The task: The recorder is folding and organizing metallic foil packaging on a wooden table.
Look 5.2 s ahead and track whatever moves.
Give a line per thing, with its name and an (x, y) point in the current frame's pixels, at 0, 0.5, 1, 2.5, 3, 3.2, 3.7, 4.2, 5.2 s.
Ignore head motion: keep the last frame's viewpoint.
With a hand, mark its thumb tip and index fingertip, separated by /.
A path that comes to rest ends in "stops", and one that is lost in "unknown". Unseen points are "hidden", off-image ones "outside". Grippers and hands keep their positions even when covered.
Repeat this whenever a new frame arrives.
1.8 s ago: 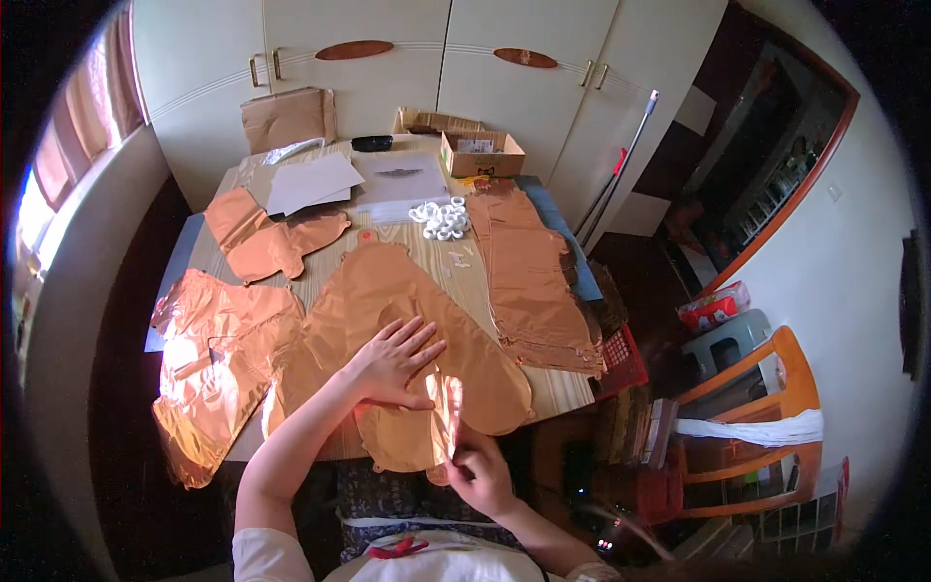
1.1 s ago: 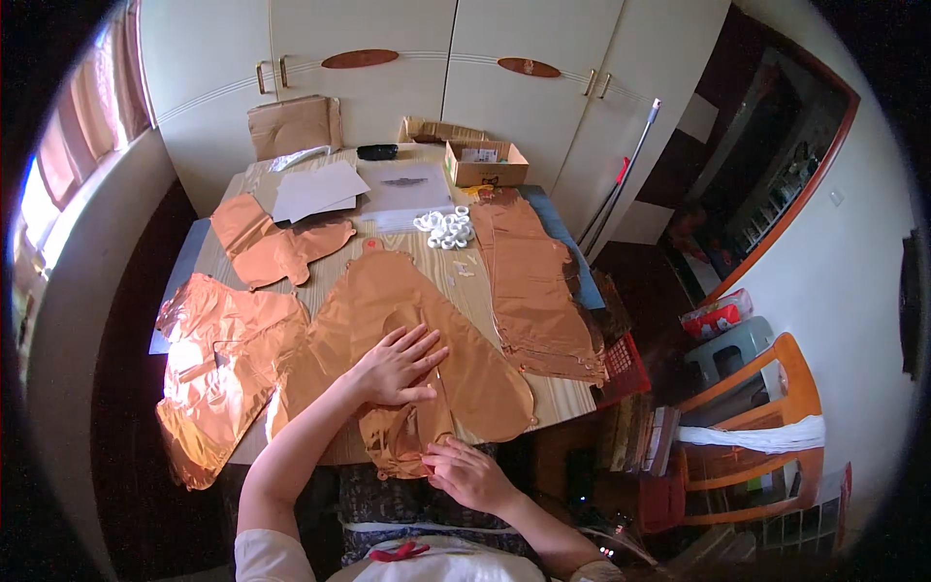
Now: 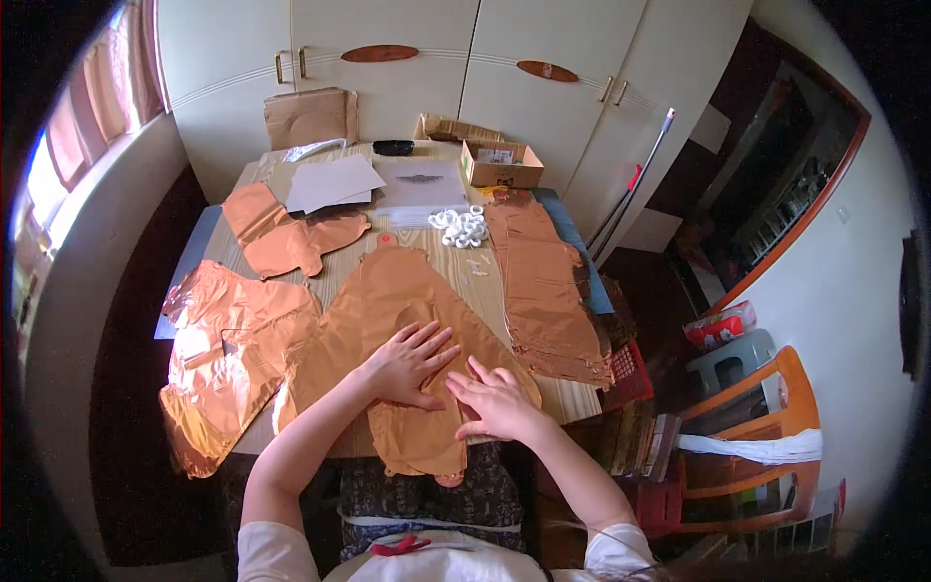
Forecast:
right hand: (457, 434)/(451, 383) (468, 450)/(460, 436) (473, 472)/(466, 461) (522, 413)/(533, 411) (392, 430)/(398, 423) (375, 436)/(380, 428) (459, 407)/(447, 396) (470, 418)/(456, 410) (468, 420)/(460, 412)

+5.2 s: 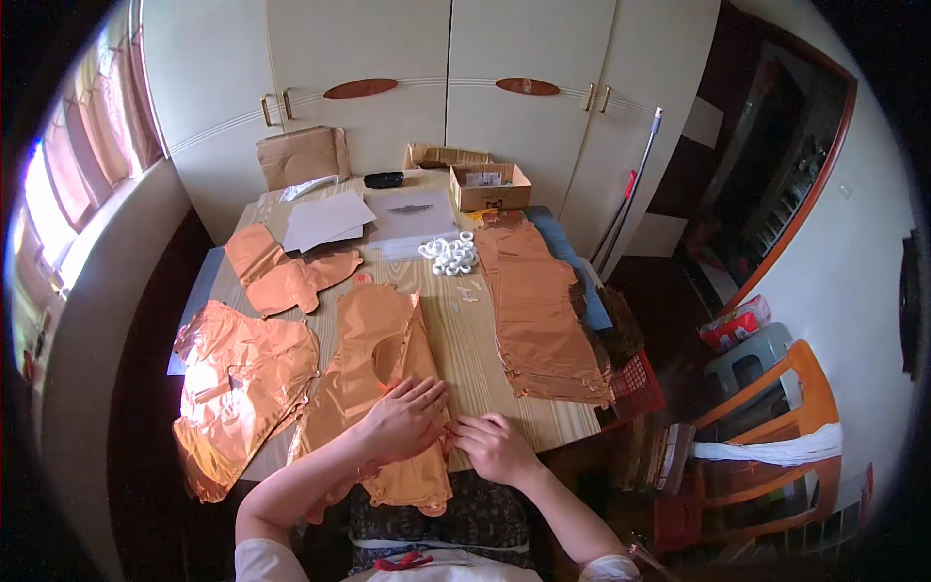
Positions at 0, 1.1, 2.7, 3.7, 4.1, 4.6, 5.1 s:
left hand: (439, 428)/(443, 394) (436, 387)/(429, 316) (435, 399)/(438, 349) (436, 364)/(439, 313) (433, 361)/(439, 308) (423, 340)/(422, 312) (427, 339)/(430, 312)
right hand: (465, 445)/(456, 438) (467, 446)/(456, 441) (437, 424)/(441, 415) (440, 425)/(441, 412) (442, 431)/(436, 410) (438, 398)/(434, 372) (423, 380)/(436, 345)

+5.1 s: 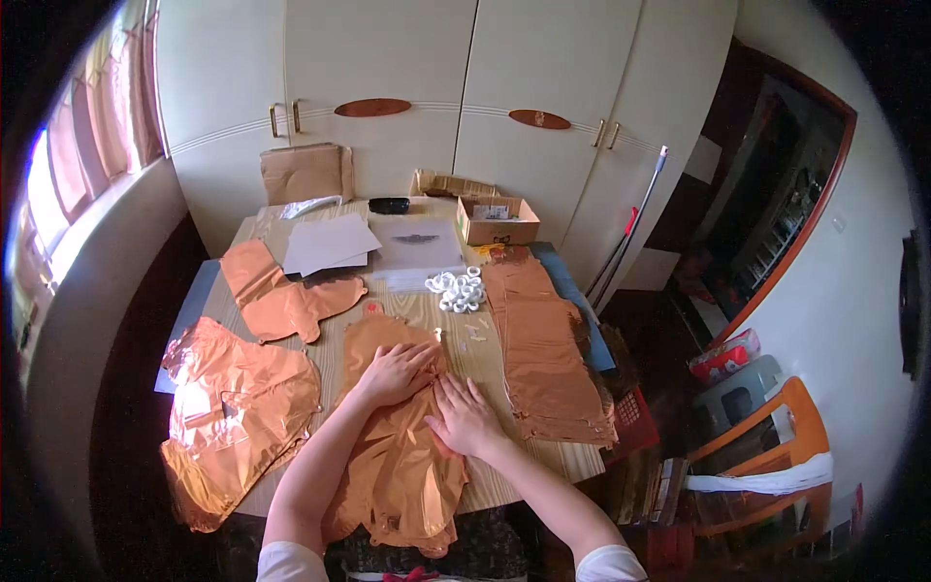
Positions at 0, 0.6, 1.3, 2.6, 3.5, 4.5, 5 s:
left hand: (432, 377)/(435, 349) (438, 378)/(442, 354) (436, 372)/(441, 349) (440, 446)/(437, 385) (444, 446)/(442, 395) (446, 396)/(446, 366) (430, 356)/(430, 332)
right hand: (427, 417)/(440, 382) (429, 420)/(442, 386) (425, 422)/(439, 385) (435, 410)/(442, 378) (469, 486)/(461, 475) stops

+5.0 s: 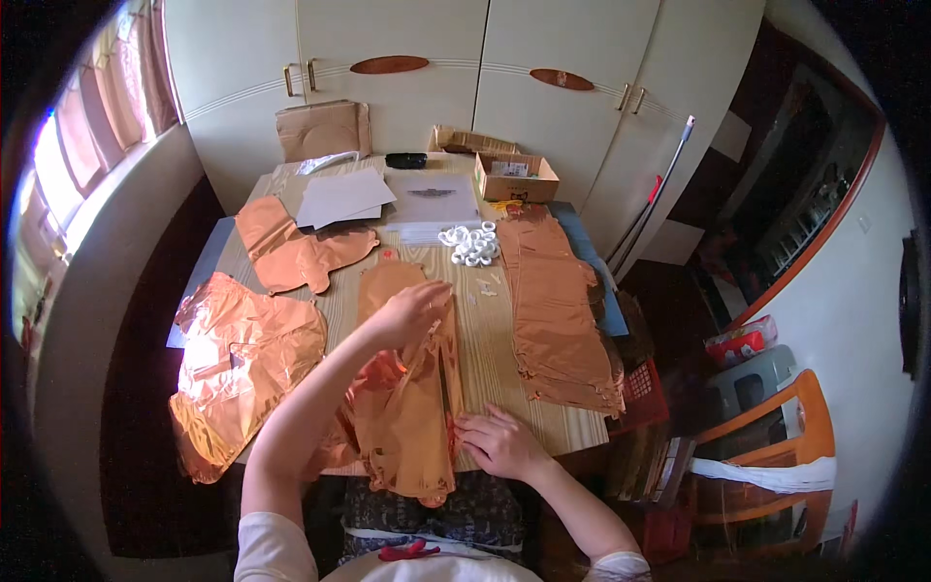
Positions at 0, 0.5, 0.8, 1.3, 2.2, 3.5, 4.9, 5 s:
left hand: (436, 308)/(438, 285) (343, 409)/(344, 374) (361, 410)/(362, 379) (386, 398)/(386, 373) (372, 419)/(374, 393) (356, 432)/(354, 389) (314, 495)/(319, 490) (317, 493)/(323, 487)
right hand: (464, 443)/(458, 432) (466, 424)/(460, 406) (462, 372)/(459, 351) (458, 374)/(461, 346) (445, 391)/(456, 357) (398, 416)/(387, 404) (397, 418)/(395, 410) (397, 417)/(394, 409)

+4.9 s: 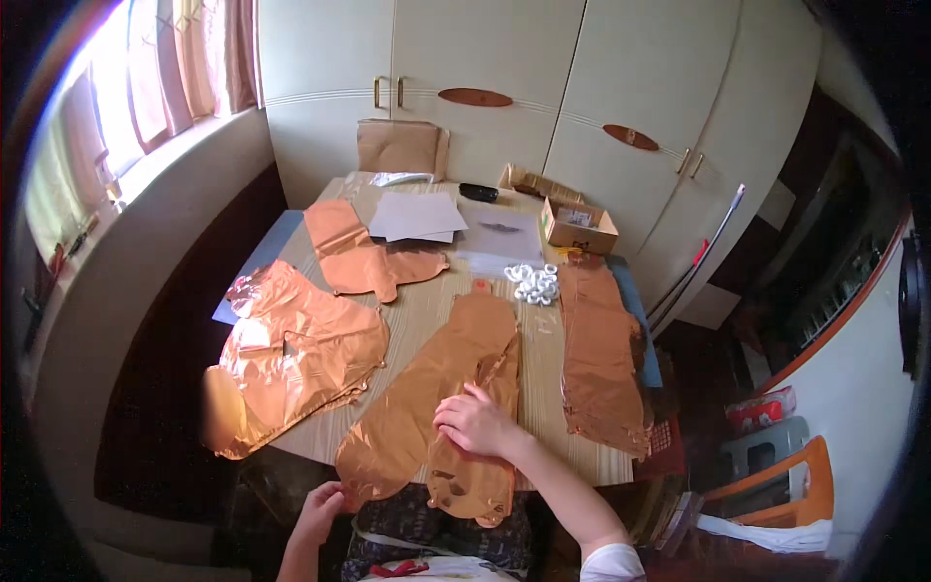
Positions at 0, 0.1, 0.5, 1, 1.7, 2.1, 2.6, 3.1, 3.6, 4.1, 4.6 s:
copper foil letter balloon: (451, 407) (449, 407) (470, 409) (483, 406) (485, 407) (484, 409) (472, 393) (474, 394) (475, 393) (476, 396) (477, 401)
left hand: (340, 490)/(346, 486) (346, 488)/(353, 484) (444, 488)/(439, 480) (455, 446)/(459, 411) (457, 407)/(461, 360) (456, 399)/(457, 350) (443, 385)/(444, 338) stops
right hand: (444, 431)/(442, 423) (443, 430)/(441, 422) (471, 393)/(471, 389) (506, 429)/(504, 419) (505, 438)/(504, 438) (504, 435)/(503, 430) (532, 469)/(533, 459) (497, 506)/(498, 482) (502, 511)/(510, 493) (515, 500)/(514, 496) (514, 514)/(514, 508)

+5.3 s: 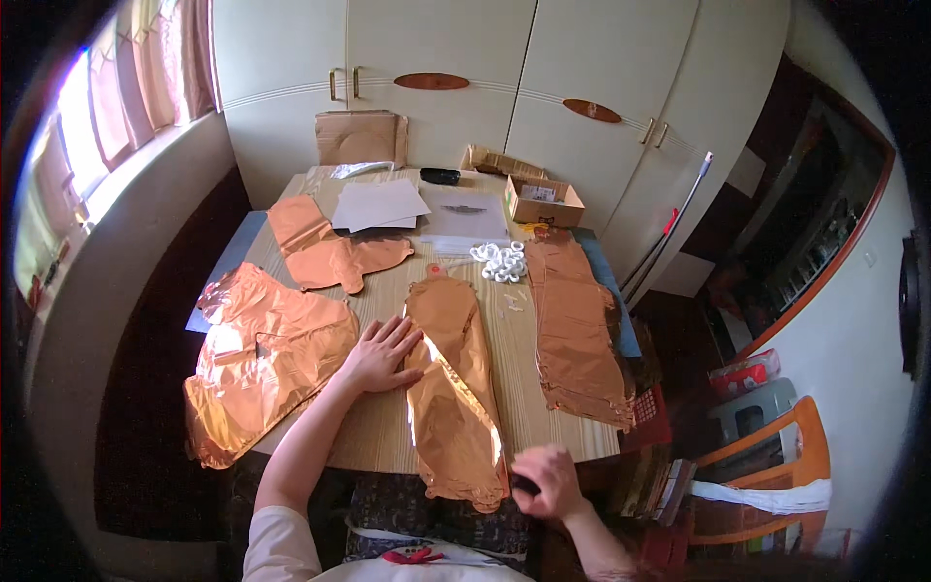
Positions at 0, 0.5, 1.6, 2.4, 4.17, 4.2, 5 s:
left hand: (419, 372)/(416, 328) (419, 372)/(416, 328) (417, 436)/(418, 368) (417, 377)/(409, 319) (422, 345)/(399, 292) (420, 341)/(397, 290) (424, 347)/(401, 300)
right hand: (505, 492)/(513, 467) (449, 404)/(436, 389) (450, 402)/(440, 393) (448, 405)/(441, 396) (420, 467)/(406, 439) stops

